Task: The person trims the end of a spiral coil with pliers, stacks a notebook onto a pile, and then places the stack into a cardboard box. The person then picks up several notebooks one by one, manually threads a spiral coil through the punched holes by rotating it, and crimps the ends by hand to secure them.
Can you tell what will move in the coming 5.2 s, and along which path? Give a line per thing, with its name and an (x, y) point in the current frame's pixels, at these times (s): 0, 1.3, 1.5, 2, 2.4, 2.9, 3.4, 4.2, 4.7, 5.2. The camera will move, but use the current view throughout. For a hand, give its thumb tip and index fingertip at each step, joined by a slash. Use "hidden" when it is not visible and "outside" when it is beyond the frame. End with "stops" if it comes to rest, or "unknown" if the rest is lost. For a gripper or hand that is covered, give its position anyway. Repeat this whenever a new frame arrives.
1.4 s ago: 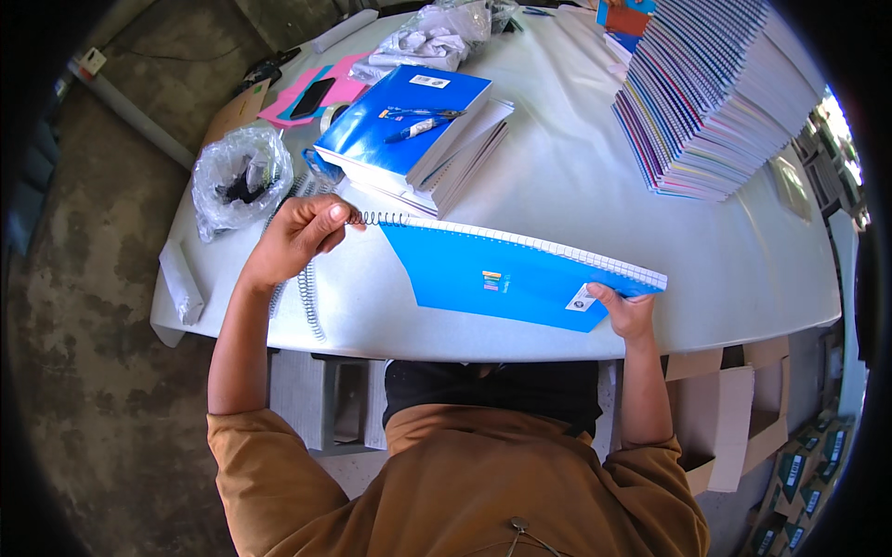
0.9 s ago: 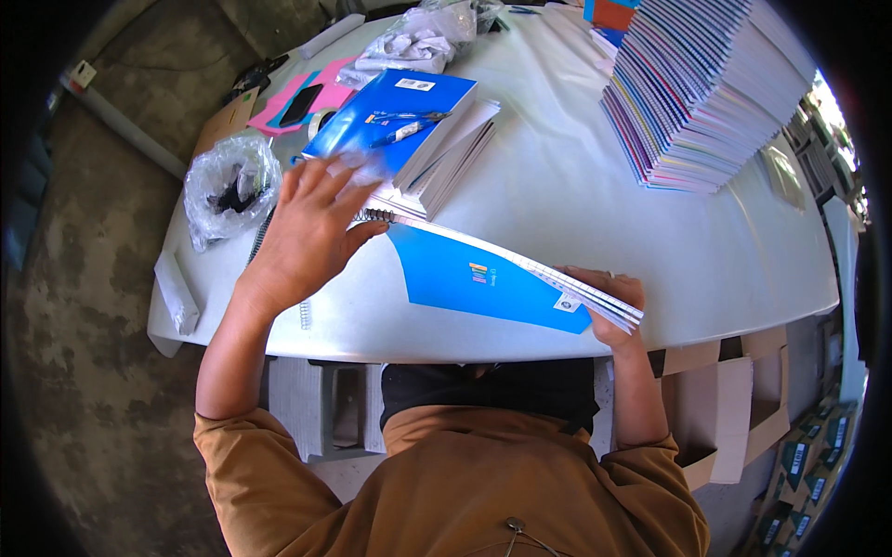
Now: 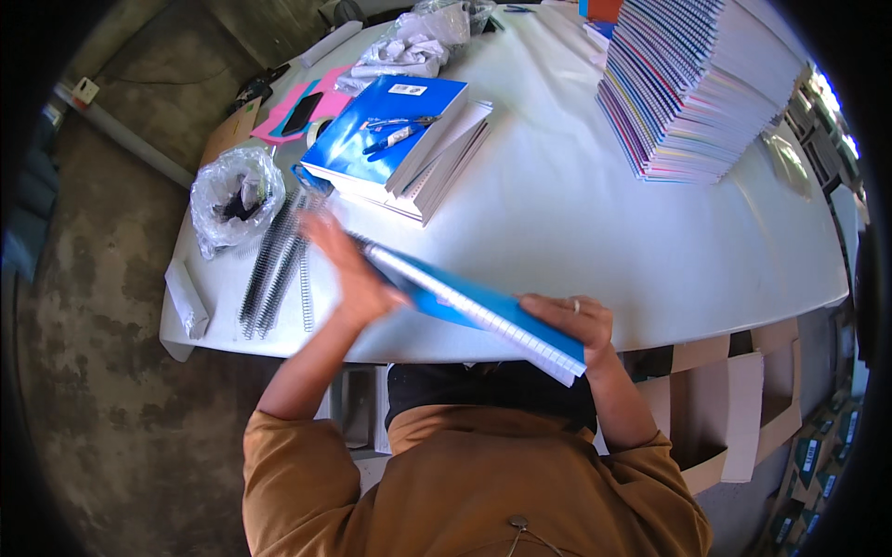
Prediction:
light blue notebook: (471, 306) (468, 291) (456, 289) (445, 305) (426, 279) (404, 274) (383, 260) (550, 238) (553, 220) (554, 223)
black spiral coil: (348, 240) (370, 208) (389, 226) (383, 267) (406, 252) (423, 258) (395, 241) (514, 279) (531, 266) (533, 271)
left hand: (420, 323)/(356, 247) (447, 250)/(377, 175) (475, 360)/(444, 291) (456, 365)/(459, 284) (495, 403)/(484, 318) (527, 349)/(490, 250) (527, 304)/(544, 279) (384, 194)/(378, 159) (363, 176)/(361, 169) (370, 178)/(372, 154)
right hand: (536, 340)/(530, 308) (526, 307)/(516, 273) (527, 326)/(512, 293) (500, 337)/(481, 301) (489, 324)/(482, 287) (480, 326)/(472, 286) (501, 300)/(497, 277) (590, 327)/(571, 291) (593, 297)/(586, 259) (592, 291)/(587, 261)

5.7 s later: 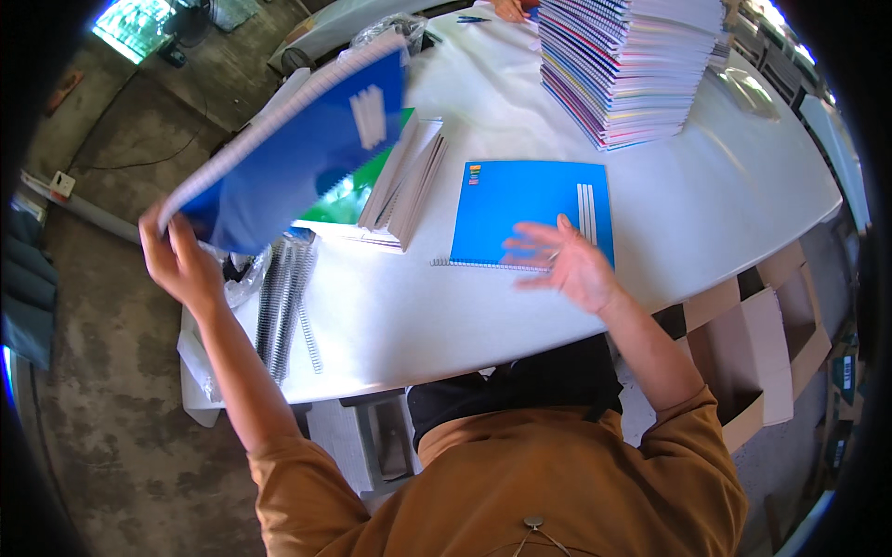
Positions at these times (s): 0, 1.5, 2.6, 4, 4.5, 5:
dark blue notebook: (293, 153) (448, 295) (468, 276) (460, 293) (456, 298) (452, 330)
black spiral coil: hidden hidden (309, 289) (319, 290) (291, 286) (305, 314)
left hand: (173, 215)/(176, 204) (310, 297)/(293, 298) (304, 284)/(315, 298) (325, 303)/(314, 273) (402, 342)/(324, 281) (364, 336)/(265, 308)
right hand: (557, 220)/(516, 234) (513, 285)/(508, 271) (538, 269)/(532, 244) (532, 291)/(514, 272) (523, 312)/(508, 286) (515, 338)/(496, 314)

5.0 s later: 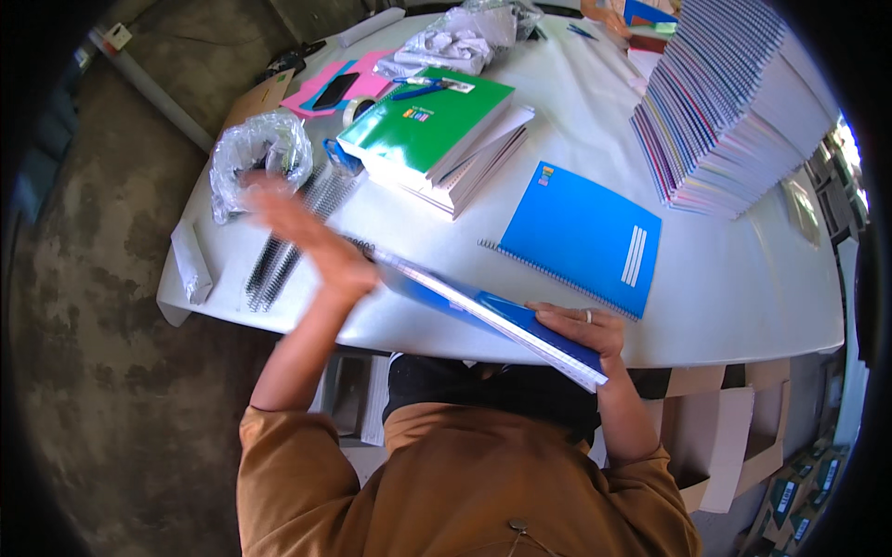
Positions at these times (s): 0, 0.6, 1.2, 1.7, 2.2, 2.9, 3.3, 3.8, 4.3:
dark blue notebook: (488, 313) (490, 326) (476, 343) (468, 343) (439, 310) (453, 282) (440, 251) (534, 304) (625, 224)
black spiral coil: (348, 242) hidden hidden hidden (357, 271) (421, 269) (417, 227) (479, 259) hidden
left hand: (402, 288)/(306, 221) (483, 303)/(429, 188) (508, 285)/(468, 174) (513, 284)/(476, 175) (498, 295)/(462, 182) (485, 378)/(444, 275) (539, 327)/(555, 297) (420, 215)/(323, 162) (556, 249)/(568, 226)
right hand: (548, 343)/(543, 314) (539, 371)/(518, 324) (496, 363)/(488, 321) (488, 353)/(466, 319) (467, 353)/(456, 314) (482, 342)/(484, 300) (502, 316)/(502, 289) (564, 323)/(567, 292) (636, 274)/(660, 265)

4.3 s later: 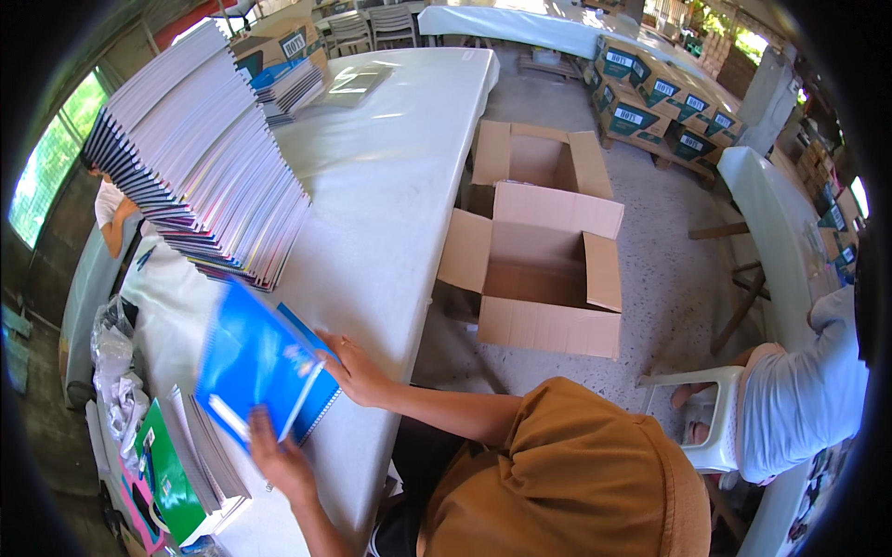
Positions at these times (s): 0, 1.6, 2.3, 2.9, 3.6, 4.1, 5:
dark blue notebook: (262, 369) (261, 391) stops
green notebook: (167, 473) (162, 468) outside (276, 517) (277, 507) (273, 529) (267, 522)
left hand: (281, 434)/(262, 418) (211, 521)/(189, 499) unknown
right hand: (312, 363)/(315, 325) (333, 374)/(319, 360) (283, 415)/(275, 469) (296, 485)/(283, 474) (290, 476)/(268, 465) (287, 471)/(263, 464) (277, 465)/(259, 465)

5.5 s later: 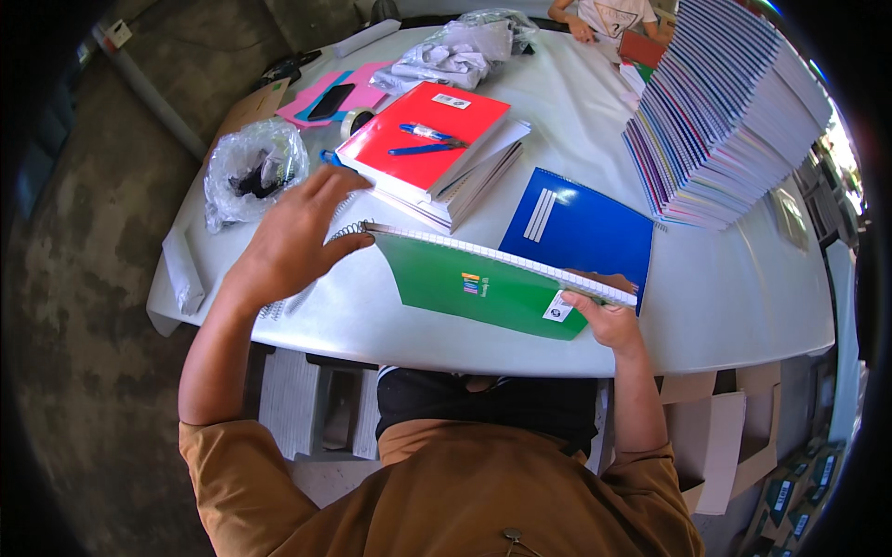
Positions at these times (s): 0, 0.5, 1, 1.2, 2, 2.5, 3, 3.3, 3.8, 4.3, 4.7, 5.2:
green notebook: (488, 281) (491, 286) (487, 290) (488, 287) (490, 287) (491, 287) (488, 286) (490, 288) (490, 293) (491, 317) (495, 331) (499, 343)
black spiral coil: (341, 231) (335, 227) (320, 233) (321, 234) (319, 229) (352, 228) (362, 226) (364, 232) (360, 227) (325, 247) (332, 258) (347, 266)
left hand: (360, 222)/(360, 192) (344, 233)/(347, 215) (344, 207)/(347, 231) (339, 221)/(344, 234) (337, 206)/(342, 230) (370, 231)/(372, 207) (359, 243)/(372, 212) (366, 234)/(376, 207) (386, 258)/(380, 208) (436, 336)/(385, 256) (427, 351)/(371, 279) (438, 367)/(358, 296)
right hand: (565, 298)/(558, 277) (567, 301)/(561, 278) (567, 306)/(561, 284) (566, 306)/(560, 284) (567, 303)/(560, 280) (567, 302)/(560, 280) (561, 308)/(553, 280) (564, 315)/(552, 285) (559, 316)/(552, 290) (544, 345)/(546, 311) (544, 366)/(541, 334) (545, 363)/(546, 331)

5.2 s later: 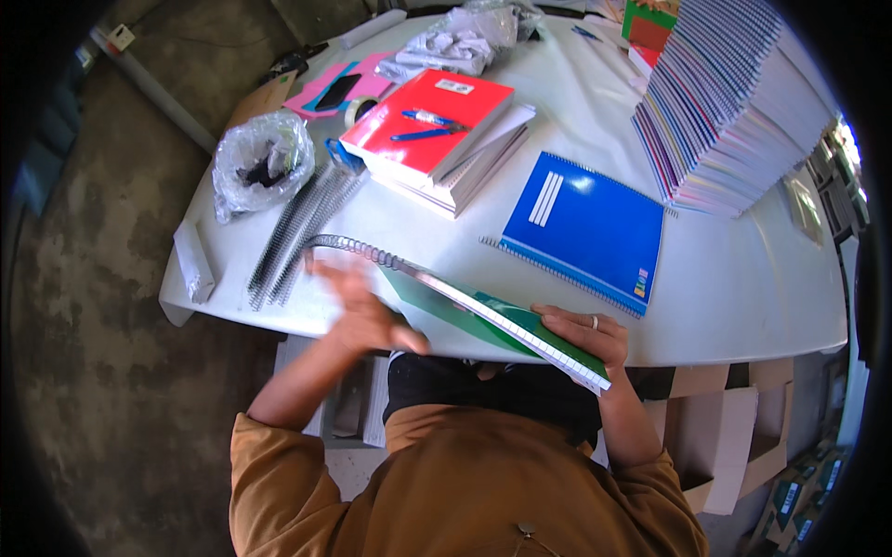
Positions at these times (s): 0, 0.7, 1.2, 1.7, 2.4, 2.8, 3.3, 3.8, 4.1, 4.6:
dark blue notebook: (585, 226) (585, 226) (585, 226) (585, 226) (585, 226) (585, 226) (585, 226) (585, 226) (585, 226) (607, 171)
green notebook: (495, 320) (480, 334) (481, 313) (471, 299) (454, 277) (450, 273) (414, 265) (620, 207) (596, 215) (589, 222)
black spiral coil: (341, 244) (348, 276) (390, 251) (375, 232) (422, 250) (412, 262) (418, 257) (621, 190) (571, 260) (563, 271)
left hand: (435, 345)/(351, 273) (423, 360)/(348, 279) (460, 365)/(405, 298) (515, 265)/(463, 257) (503, 407)/(484, 342) (429, 297)/(471, 285) (541, 330)/(558, 304) (481, 154)/(479, 125) (511, 245)/(507, 220) (499, 254)/(494, 232)
right hand: (543, 342)/(544, 308) (515, 359)/(509, 331) (517, 344)/(522, 310) (518, 324)/(509, 287) (509, 338)/(500, 302) (498, 331)/(488, 294) (507, 324)/(510, 308) (691, 256)/(701, 237) (628, 301)/(638, 285) (621, 309)/(643, 297)

